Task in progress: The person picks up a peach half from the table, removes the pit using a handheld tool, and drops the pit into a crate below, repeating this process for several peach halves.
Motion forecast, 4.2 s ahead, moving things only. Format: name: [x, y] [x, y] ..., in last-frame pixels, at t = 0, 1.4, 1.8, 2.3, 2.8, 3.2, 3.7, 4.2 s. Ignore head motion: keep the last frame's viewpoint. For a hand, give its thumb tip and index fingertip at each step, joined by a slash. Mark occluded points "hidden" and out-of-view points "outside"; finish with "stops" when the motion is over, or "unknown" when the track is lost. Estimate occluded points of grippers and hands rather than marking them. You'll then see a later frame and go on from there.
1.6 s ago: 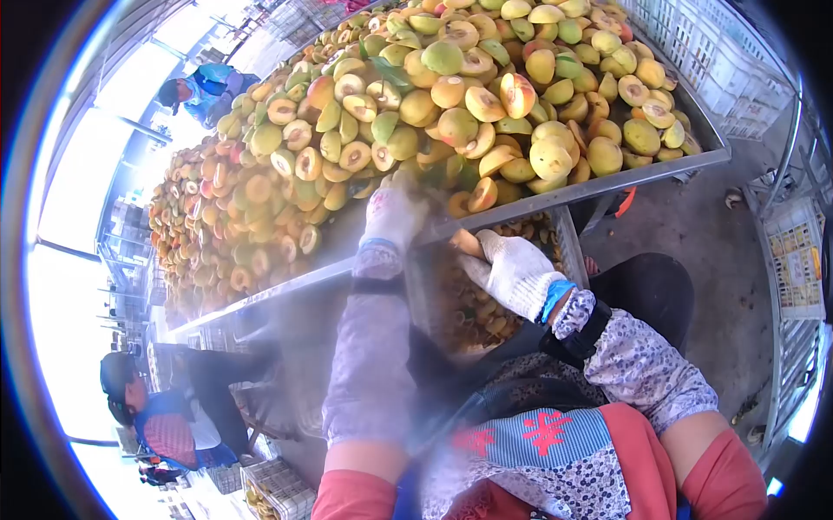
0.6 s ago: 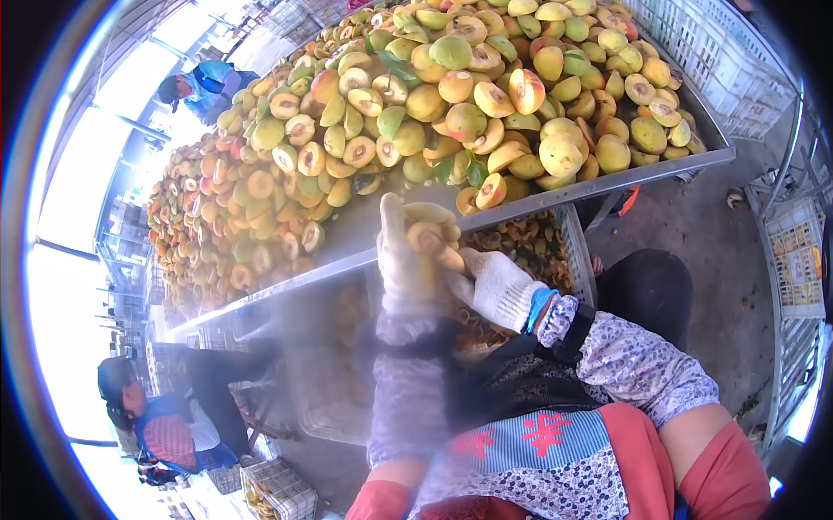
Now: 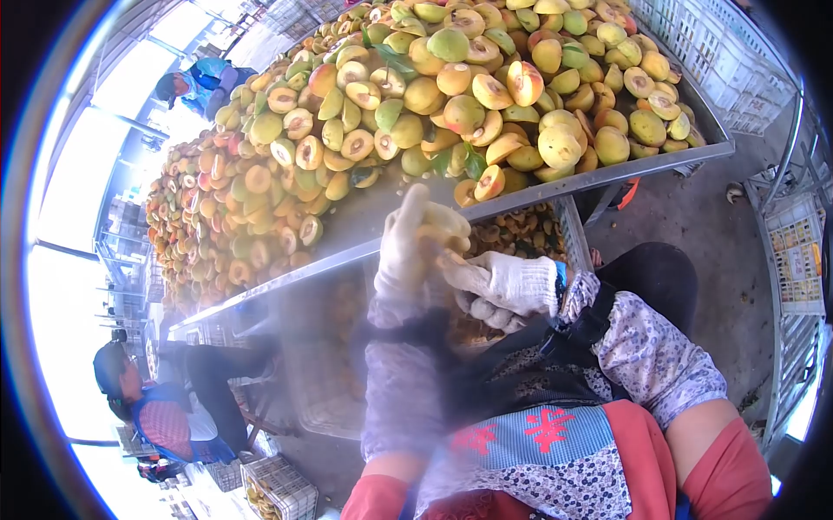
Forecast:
wooden-handled pitting tool: [448, 259] [483, 255] [459, 223] [445, 236] [452, 254] [450, 258] [445, 257] [488, 270]
yellow peach half: [489, 183] [489, 183] [433, 202] [419, 221] [432, 237] [430, 236] [427, 235] [319, 282]
left hand: [421, 200]/[447, 221] [454, 175]/[451, 173] [405, 189]/[415, 174] [366, 194]/[415, 195] [403, 187]/[442, 211] [398, 190]/[435, 199] [394, 188]/[432, 204] [299, 250]/[317, 243]
right hand: [442, 267]/[467, 305] [485, 276]/[501, 264] [456, 242]/[464, 234] [441, 251]/[451, 253] [448, 268]/[461, 273] [441, 271]/[450, 294] [444, 273]/[458, 309] [490, 289]/[509, 278]

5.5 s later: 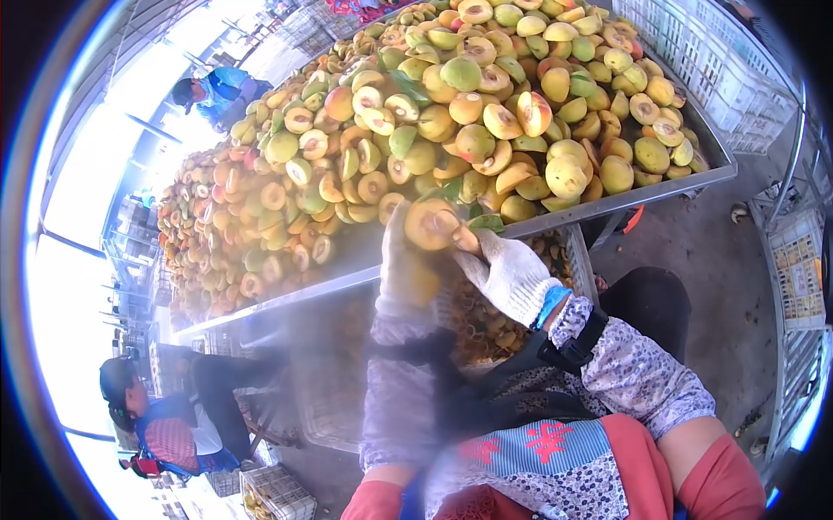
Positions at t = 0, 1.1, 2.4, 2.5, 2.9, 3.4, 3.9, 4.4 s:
wooden-handled pitting tool: [465, 239] [463, 261] [457, 288] [451, 287] [453, 286] [477, 301] [475, 294] [439, 265]
yellow peach half: [431, 224] [439, 243] [450, 263] [447, 264] [448, 261] [424, 258] hidden hidden
yellow peach half: [323, 250] [323, 250] [323, 250] [323, 250] [323, 250] [323, 250] [323, 250] [349, 240]
left hand: [415, 221]/[430, 198] [409, 216]/[424, 195] [442, 224]/[466, 222] [442, 234]/[460, 220] [434, 236]/[452, 204] [386, 223]/[409, 208] [302, 256]/[294, 259] [342, 215]/[348, 224]
right hand: [464, 260]/[474, 256] [450, 273]/[450, 290] [451, 291]/[482, 333] [450, 291]/[480, 336] [447, 293]/[470, 335] [484, 322]/[501, 309] [474, 311]/[494, 298] [441, 288]/[451, 272]

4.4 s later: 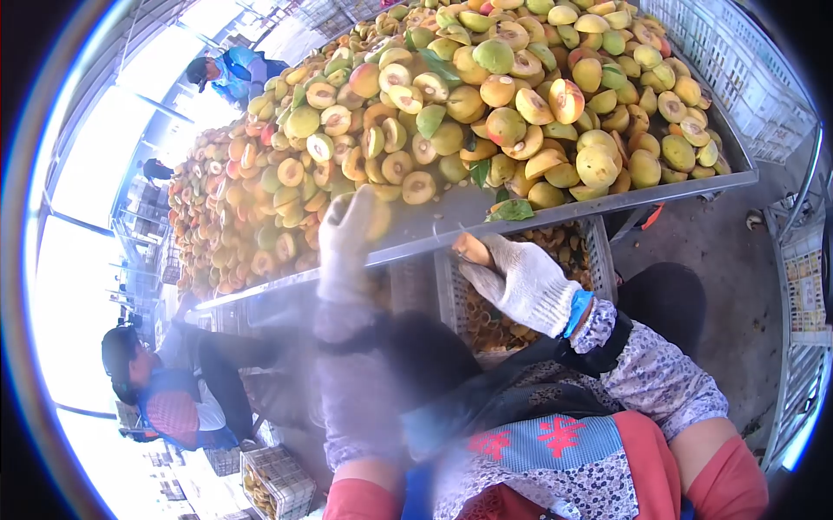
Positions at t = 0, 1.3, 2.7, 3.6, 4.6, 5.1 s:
wooden-handled pitting tool: [469, 247] [486, 245] [487, 266] [515, 267] [486, 229] [476, 239]
yellow peach half: [374, 217] [470, 224] [474, 238] [336, 288] hidden hidden
left hand: [367, 191]/[373, 201] [430, 195]/[468, 190] [451, 200]/[484, 210] [318, 257]/[331, 250] [457, 213]/[431, 177] [390, 200]/[456, 183]
right hand: [470, 271]/[480, 255] [490, 261]/[500, 251] [479, 284]/[486, 298] [515, 286]/[532, 276] [479, 249]/[493, 240] [479, 261]/[491, 253]

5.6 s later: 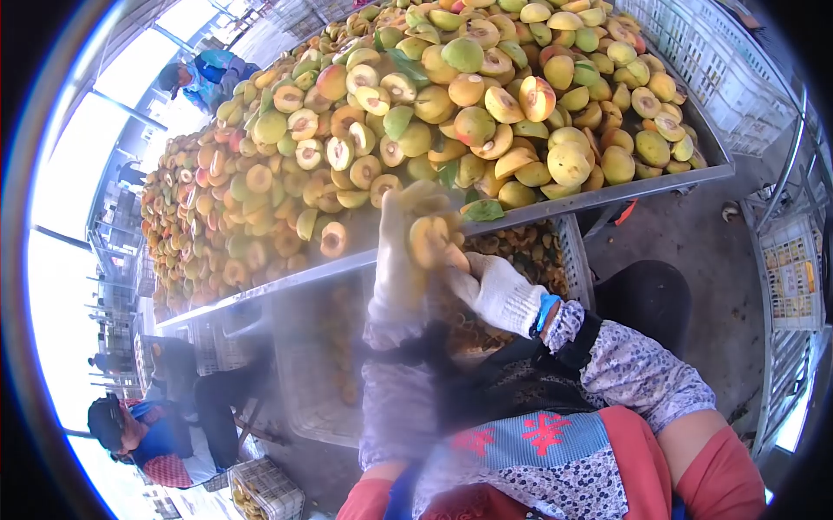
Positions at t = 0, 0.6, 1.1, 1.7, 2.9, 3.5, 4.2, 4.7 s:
wooden-handled pitting tool: [454, 257] [451, 267] [443, 279] [467, 270] [449, 248] [448, 261] [447, 270] [447, 285]
orange-yellow peach half: [333, 239] [333, 239] [333, 239] [333, 239] [420, 236] [424, 249] [432, 243] [435, 259]
left hand: [396, 194]/[436, 193] [411, 199]/[441, 209] [400, 205]/[437, 212] [311, 238]/[298, 237] [384, 202]/[414, 203] [398, 211]/[421, 219] [413, 210]/[432, 220] [409, 212]/[439, 235]
right hand: [445, 272]/[448, 276] [443, 281]/[448, 312] [442, 291]/[463, 319] [471, 287]/[485, 275] [457, 259]/[470, 252] [452, 274]/[465, 267] [440, 285]/[445, 311] [445, 296]/[465, 333]

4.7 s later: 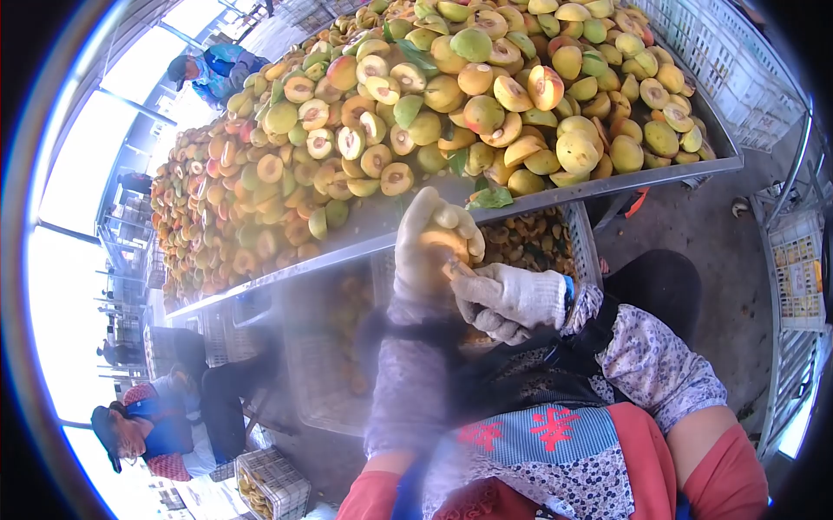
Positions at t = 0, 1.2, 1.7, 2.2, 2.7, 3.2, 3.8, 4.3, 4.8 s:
wooden-handled pitting tool: [456, 269] [495, 257] [466, 217] [466, 223] [464, 239] [466, 243] [464, 248] [462, 250] [462, 254]
yellow peach half: hidden [311, 213] [413, 195] [436, 211] [442, 223] [445, 228] [450, 224] [449, 225] [448, 231]
left hand: [418, 196]/[448, 219] [325, 218]/[307, 203] [378, 174]/[402, 167] [408, 188]/[430, 178] [409, 186]/[437, 193] [436, 195]/[446, 205] [442, 190]/[451, 202] [432, 186]/[452, 202] [435, 190]/[453, 209]
right hand: [453, 280]/[473, 318] [502, 275]/[507, 264] [462, 237]/[480, 233] [468, 238]/[487, 236] [462, 251]/[476, 252] [474, 258]/[486, 255] [459, 266]/[465, 267] [459, 270]/[466, 271] [458, 275]/[465, 271]

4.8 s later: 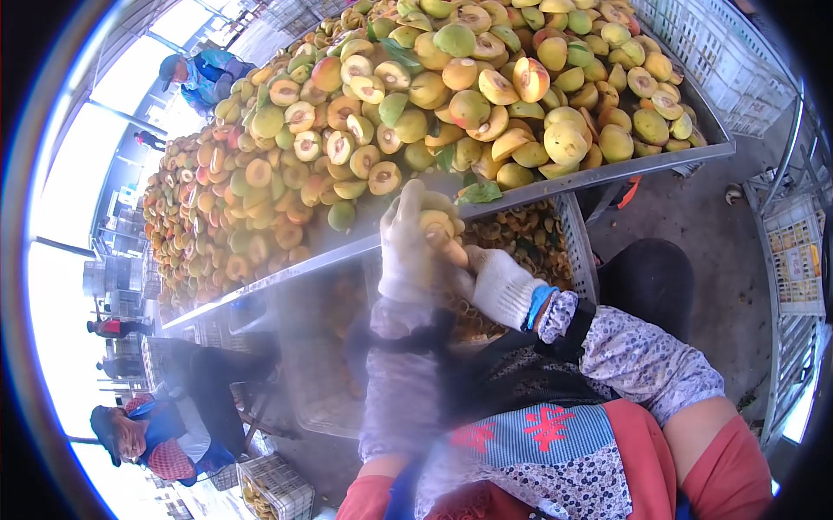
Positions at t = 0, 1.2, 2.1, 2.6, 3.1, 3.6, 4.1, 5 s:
wooden-handled pitting tool: [452, 251] [443, 259] [448, 251] [463, 257] [462, 253] [453, 256] [463, 275] [431, 230]
yellow peach half: [436, 227] [422, 235] [418, 238] [440, 241] [447, 226] [439, 234] [341, 246] hidden
left hand: [420, 186]/[440, 205] [393, 199]/[424, 208] [385, 201]/[417, 210] [430, 207]/[451, 216] [419, 180]/[456, 203] [429, 194]/[453, 219] [303, 222]/[319, 221] [333, 179]/[351, 172]
right hand: [448, 272]/[456, 268] [435, 279]/[443, 284] [446, 269]/[467, 263] [459, 279]/[479, 261] [448, 266]/[457, 276] [440, 262]/[470, 296] [471, 291]/[488, 280] [426, 254]/[438, 242]

